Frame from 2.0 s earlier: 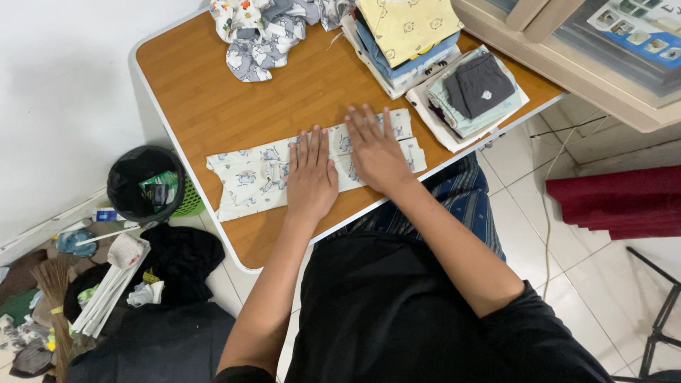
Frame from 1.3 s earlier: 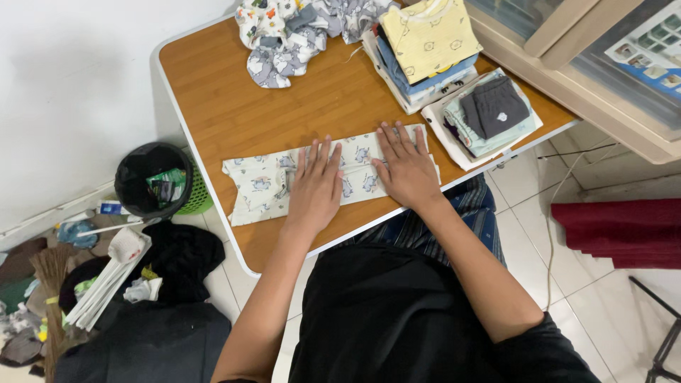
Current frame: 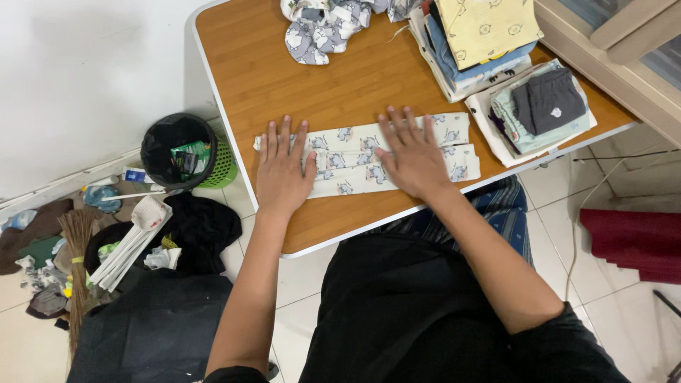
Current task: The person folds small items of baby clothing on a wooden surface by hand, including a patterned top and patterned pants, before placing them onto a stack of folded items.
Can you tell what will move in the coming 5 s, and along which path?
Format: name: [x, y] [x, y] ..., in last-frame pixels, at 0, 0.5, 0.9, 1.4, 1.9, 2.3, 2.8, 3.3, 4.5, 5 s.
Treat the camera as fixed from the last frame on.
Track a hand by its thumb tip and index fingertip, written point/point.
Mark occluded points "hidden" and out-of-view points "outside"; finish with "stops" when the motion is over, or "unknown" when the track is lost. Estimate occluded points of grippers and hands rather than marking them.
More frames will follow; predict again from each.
cream elephant-print baby top: [367, 159] [367, 158] [369, 154] [350, 134] [354, 138] stops
left hand: [313, 153]/[303, 123] [300, 177]/[303, 160] [304, 198]/[314, 176] [295, 150]/[300, 127] [402, 220]/[415, 205] [426, 189]/[427, 149] [373, 139]/[377, 106] [427, 182]/[431, 148] [416, 183]/[430, 150] [361, 131]/[373, 100]
right hand: [377, 149]/[381, 114] [426, 146]/[431, 122] [441, 157]/[443, 139] [444, 181]/[426, 161] [457, 188]/[434, 169] [413, 198]/[429, 157] [409, 199]/[433, 162] stops

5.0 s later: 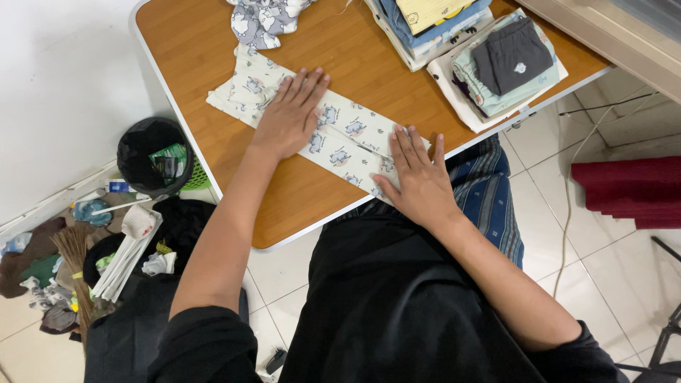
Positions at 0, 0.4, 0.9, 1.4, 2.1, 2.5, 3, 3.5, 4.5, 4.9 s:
left hand: [318, 111]/[328, 77] [349, 138]/[354, 101] [303, 115]/[294, 77] [266, 123]/[269, 90] [376, 209]/[383, 186] [374, 196]/[380, 183] [337, 193]/[338, 184] [331, 182]/[328, 175] [341, 191]/[341, 175] [354, 211]/[354, 177]
right hand: [376, 177]/[397, 135] [375, 176]/[396, 133] [376, 178]/[394, 134] [377, 178]/[393, 135] [428, 177]/[401, 151] [423, 183]/[406, 161] [395, 190]/[390, 167] [369, 154]/[363, 130] [382, 162]/[373, 143] [379, 192]/[370, 154]

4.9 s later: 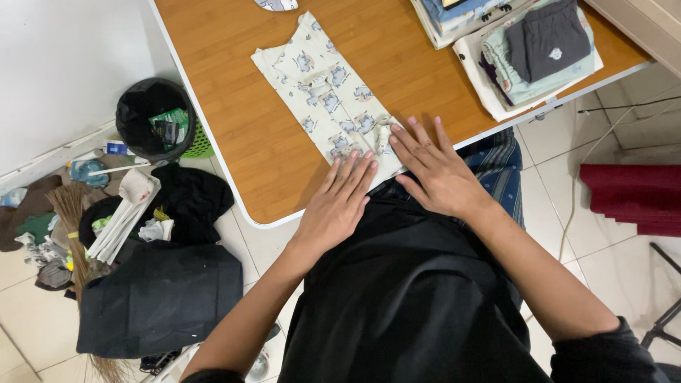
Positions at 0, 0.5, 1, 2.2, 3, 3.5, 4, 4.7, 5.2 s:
cream elephant-print baby top: [333, 109] [333, 109] [333, 109] [336, 107] [357, 152] [357, 141] [355, 135] [352, 136] [375, 117]
left hand: [368, 197]/[373, 161] [358, 201]/[362, 165] [353, 199]/[362, 166] [359, 195]/[359, 183] [333, 185]/[331, 178] [321, 110]/[318, 106] [317, 120]/[319, 113] [317, 123]/[314, 119] [353, 102]/[354, 92]
right hand: [397, 180]/[392, 139] [387, 201]/[378, 157] [412, 186]/[405, 146] [371, 192]/[366, 180] [397, 168]/[393, 155] [375, 109]/[383, 87] [380, 108]/[378, 98] [392, 113]/[373, 99] [415, 121]/[401, 108]

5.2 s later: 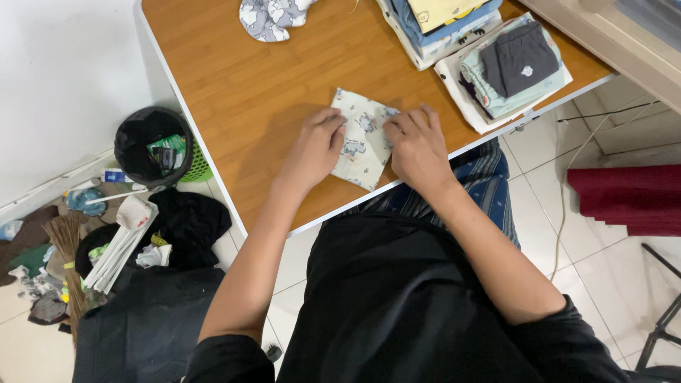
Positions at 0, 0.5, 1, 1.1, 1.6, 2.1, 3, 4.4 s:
cream elephant-print baby top: [362, 138] [362, 127] [360, 129] [358, 128] [357, 127] [365, 120] stops
left hand: [340, 126]/[341, 117] [340, 103]/[351, 91] [320, 103]/[329, 94] [322, 100]/[334, 88] [316, 93]/[319, 85] [338, 173]/[359, 133] [336, 155]/[338, 108] [358, 116]/[348, 86]
right hand: [400, 141]/[385, 129] [396, 138]/[392, 115] [372, 117]/[378, 82] [371, 117]/[378, 83] [370, 118]/[379, 82] [374, 116]/[388, 81] stops

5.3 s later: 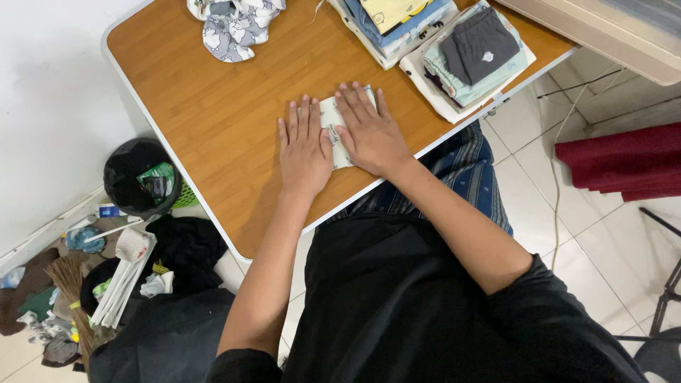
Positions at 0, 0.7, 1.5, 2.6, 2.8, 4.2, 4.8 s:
cream elephant-print baby top: [339, 130] [339, 130] [339, 130] [348, 144] stops
left hand: [324, 133]/[314, 102] [355, 118]/[344, 90] [326, 135]/[318, 103] [323, 166]/[320, 167] [330, 165]/[326, 163] [333, 143]/[327, 111] [364, 127]/[353, 90]
right hand: [337, 129]/[340, 93] [352, 128]/[353, 88] [330, 135]/[327, 99] [366, 142]/[371, 123] [358, 148]/[366, 114] [332, 142]/[338, 103] [351, 147]/[353, 101]

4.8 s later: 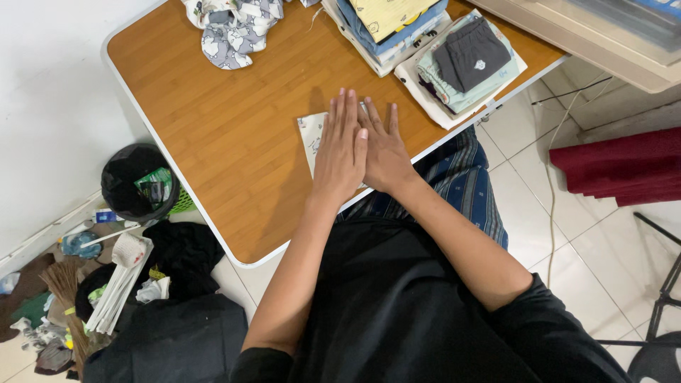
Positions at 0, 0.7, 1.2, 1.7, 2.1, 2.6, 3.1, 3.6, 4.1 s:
left hand: [360, 130]/[348, 95] [336, 146]/[326, 113] [331, 147]/[322, 115] [360, 131]/[347, 94] [333, 146]/[320, 114] [335, 153]/[318, 118] [319, 143]/[301, 115] [344, 143]/[334, 110] [340, 149]/[323, 116]
right hand: [347, 150]/[348, 106] [333, 141]/[340, 104] [345, 144]/[346, 108] [349, 149]/[346, 107] [347, 143]/[348, 107] [318, 153]/[317, 114] [352, 144]/[353, 107] [354, 145]/[352, 107] [323, 150]/[323, 111]

